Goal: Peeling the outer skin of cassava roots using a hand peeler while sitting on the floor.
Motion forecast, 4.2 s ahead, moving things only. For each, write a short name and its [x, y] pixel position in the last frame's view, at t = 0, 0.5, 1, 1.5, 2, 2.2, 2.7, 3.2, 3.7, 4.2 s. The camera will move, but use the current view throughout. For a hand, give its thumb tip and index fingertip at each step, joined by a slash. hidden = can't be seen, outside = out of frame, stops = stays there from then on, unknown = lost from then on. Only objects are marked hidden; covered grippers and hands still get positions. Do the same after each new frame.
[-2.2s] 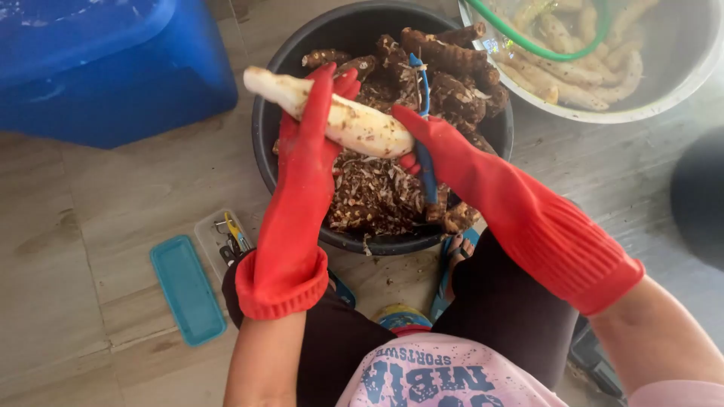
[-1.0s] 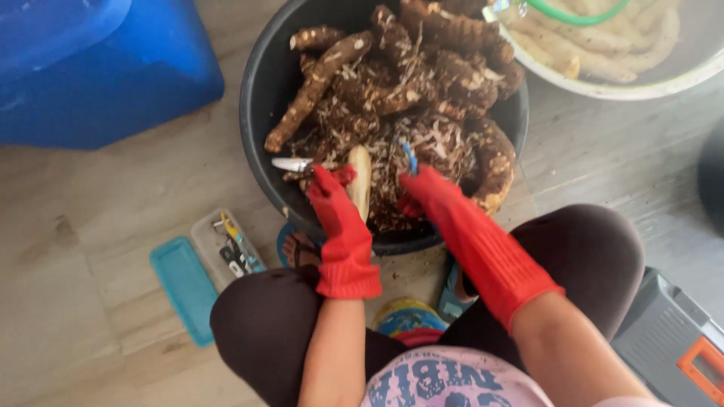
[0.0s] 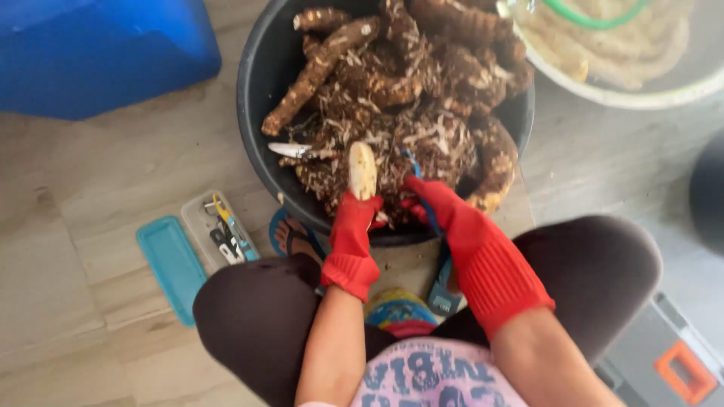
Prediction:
peeled white cassava root: [362, 181] [389, 180] [387, 187] [382, 178] [382, 179] [384, 178] [386, 183] [391, 184] [402, 192] [381, 177]
blue hand peeler: [419, 181] [415, 128] [407, 159] [386, 188] [400, 160] [397, 177] [410, 140] [415, 130] [454, 126] [410, 143]
left hand: [393, 201]/[373, 195] [410, 210]/[389, 195] [402, 223]/[398, 226] [391, 205]/[387, 204] [400, 208]/[384, 188] [419, 211]/[397, 190] [405, 210]/[392, 196] [408, 214]/[411, 207] [421, 227]/[409, 201] [402, 173]/[386, 157]
right hand: [407, 180]/[407, 188] [429, 153]/[431, 147] [427, 184]/[430, 191] [406, 210]/[416, 218] [421, 186]/[418, 181] [418, 195]/[418, 197] [425, 169]/[426, 176] [431, 164]/[432, 170] [433, 117]/[414, 122] [404, 164]/[415, 160]

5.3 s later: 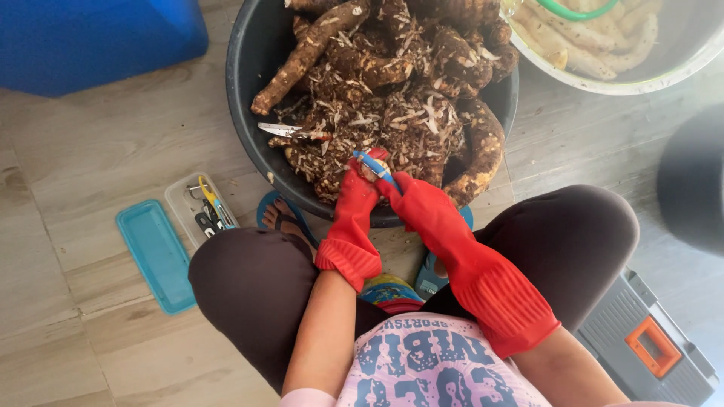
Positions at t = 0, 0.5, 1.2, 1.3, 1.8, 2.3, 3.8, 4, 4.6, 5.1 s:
peeled white cassava root: [371, 172] [372, 174] [390, 196] [384, 199] [389, 205] [354, 120] [347, 91] [350, 91] [375, 114] [379, 123]
blue hand peeler: [380, 172] [383, 169] [396, 163] [390, 166] [400, 169] [387, 102] [367, 133] [370, 122] [408, 41] [403, 66]
left hand: [383, 178]/[381, 154] [391, 182]/[389, 159] [372, 193]/[381, 185] [385, 217]/[371, 191] [386, 224]/[375, 186] [341, 89]/[374, 86] [319, 63]/[352, 73] [328, 65]/[361, 78] [382, 95]/[382, 82] [394, 119]/[390, 105]
right hand: [384, 188]/[392, 187] [385, 185]/[392, 184] [390, 170]/[396, 175] [385, 175]/[387, 185] [388, 175]/[393, 181] [376, 134]/[383, 127] [385, 153]/[398, 163] [384, 139]/[398, 152] [417, 68]/[414, 87] [413, 86]/[423, 103]

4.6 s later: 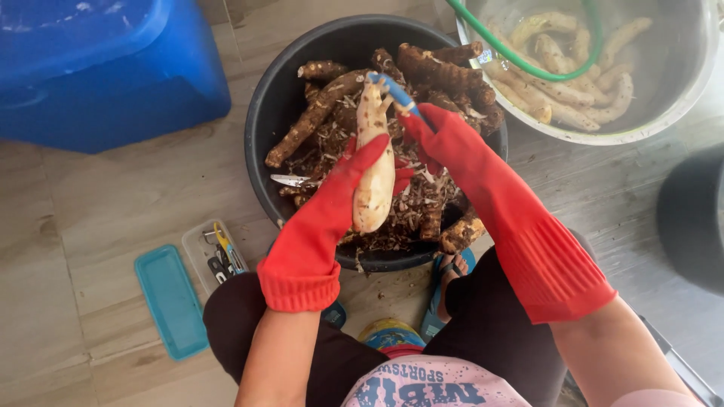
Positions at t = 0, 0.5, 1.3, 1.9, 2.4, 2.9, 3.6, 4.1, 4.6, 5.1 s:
blue hand peeler: [402, 98] [398, 118] [414, 102] [428, 91] [390, 144] [380, 159] [388, 139] [400, 124] [404, 111] [414, 103]
left hand: [380, 143]/[381, 131] [390, 162]/[388, 150] [388, 162]/[390, 150] [391, 164]/[391, 158] [398, 172]/[377, 144] [390, 183]/[365, 169] [378, 195]/[353, 161] [372, 189]/[351, 160] [385, 188]/[362, 167] [388, 193]/[365, 167]
right hand: [410, 120]/[409, 135] [407, 135]/[416, 148] [418, 123]/[424, 127] [431, 115]/[427, 123] [412, 159]/[413, 158] [395, 177]/[401, 165] [400, 161]/[410, 160] [408, 146]/[416, 142] [407, 136]/[416, 130] [413, 129]/[421, 130]

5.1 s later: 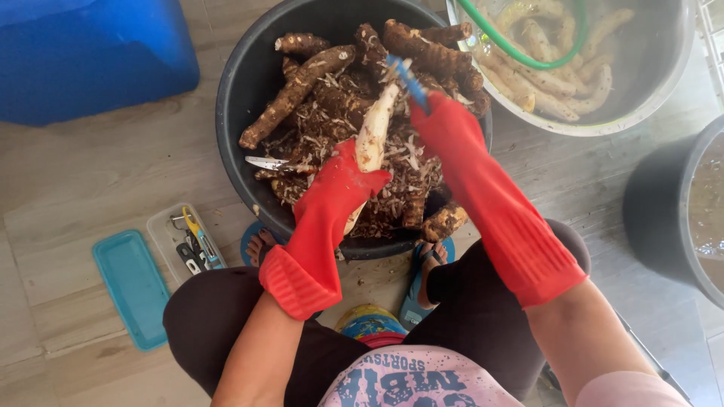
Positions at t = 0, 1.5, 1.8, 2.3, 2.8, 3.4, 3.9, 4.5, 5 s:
peeled white cassava root: [369, 153] [384, 167] [369, 159] [362, 160] [365, 162] [368, 163] [370, 163] [366, 160] [363, 160]
blue hand peeler: [411, 84] [435, 73] [396, 102] [372, 151] [373, 134] [376, 134] [386, 124] [396, 113] [399, 105]
left hand: [383, 180]/[356, 151] [394, 185]/[397, 155] [386, 176]/[371, 147] [353, 180]/[372, 149] [387, 180]/[362, 146] [378, 193]/[364, 161] [383, 194]/[347, 159] [344, 149]/[356, 172] [377, 191]/[353, 155]
right hand: [410, 111]/[416, 113] [406, 80]/[401, 76] [402, 126]/[411, 124] [389, 172]/[391, 165] [386, 158]/[389, 146] [393, 160]/[396, 149] [398, 147]/[404, 143] [409, 139]/[412, 138] [407, 132]/[414, 137]

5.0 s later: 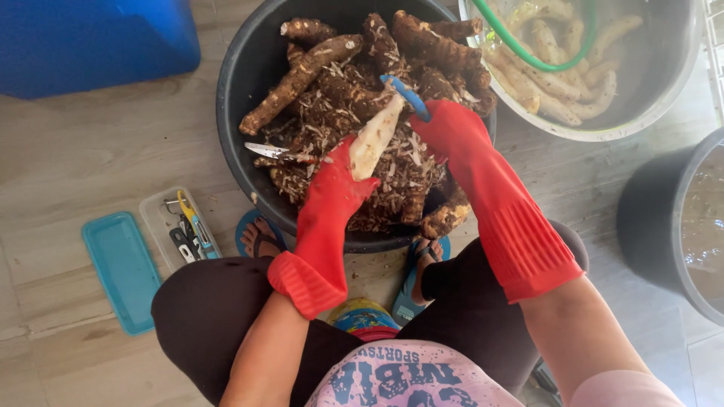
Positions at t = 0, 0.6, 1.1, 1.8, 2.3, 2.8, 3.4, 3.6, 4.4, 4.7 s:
peeled white cassava root: [368, 150] [367, 155] [368, 184] [367, 217] [351, 185] [342, 152] [363, 178] [376, 187] [374, 189] [383, 190]
blue hand peeler: [408, 97] [409, 96] [416, 142] [400, 149] [403, 201] [408, 181] [379, 164] [391, 136] [383, 158] [401, 125]
left hand: [381, 183]/[358, 145] [379, 185]/[362, 137] [350, 166]/[386, 198] [378, 181]/[385, 155] [319, 132]/[317, 135] [322, 132]/[348, 124] [347, 152]/[374, 158] [370, 150]/[402, 168] [378, 136]/[398, 140] [377, 161]/[399, 160]
right hand: [415, 126]/[420, 131] [417, 122]/[419, 123] [393, 130]/[398, 129] [376, 140]/[378, 148] [375, 187]/[378, 193] [378, 174]/[379, 172] [394, 179]/[398, 178] [405, 161]/[410, 152] [404, 179]/[405, 180] [412, 152]/[418, 150]

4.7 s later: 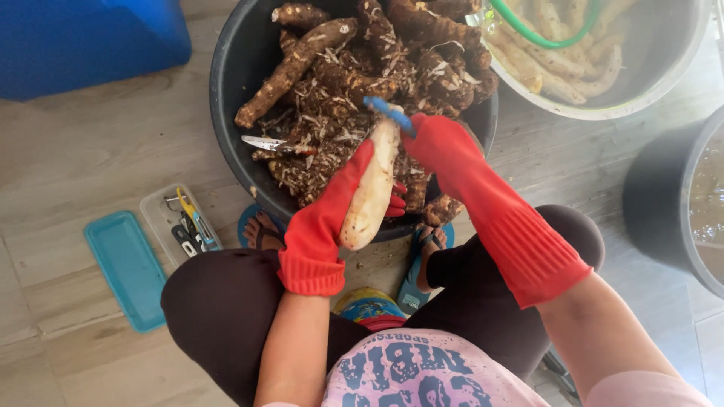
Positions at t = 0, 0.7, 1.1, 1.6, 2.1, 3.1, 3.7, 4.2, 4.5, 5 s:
peeled white cassava root: [376, 181] [373, 170] [368, 176] [369, 187] [374, 168] [374, 177] [369, 174] [357, 173] [333, 202] [335, 169]
blue hand peeler: [391, 114] [404, 103] [379, 147] [367, 159] [371, 171] [380, 145] [381, 160] [384, 168] [381, 172] [394, 180]
left hand: [368, 152]/[391, 150] [400, 170]/[382, 148] [382, 177]/[370, 172] [368, 164]/[371, 164] [383, 172]/[371, 176] [383, 179]/[376, 187] [377, 169]/[370, 165] [372, 164]/[364, 170] [297, 162]/[298, 178] [286, 116]/[318, 142]
right hand: [404, 142]/[411, 139] [402, 129]/[406, 145] [388, 170]/[395, 176] [375, 179]/[389, 164] [390, 186]/[398, 178] [378, 171]/[390, 178] [375, 180]/[383, 191] [381, 188]/[390, 199] [373, 190]/[375, 192] [383, 162]/[376, 167]

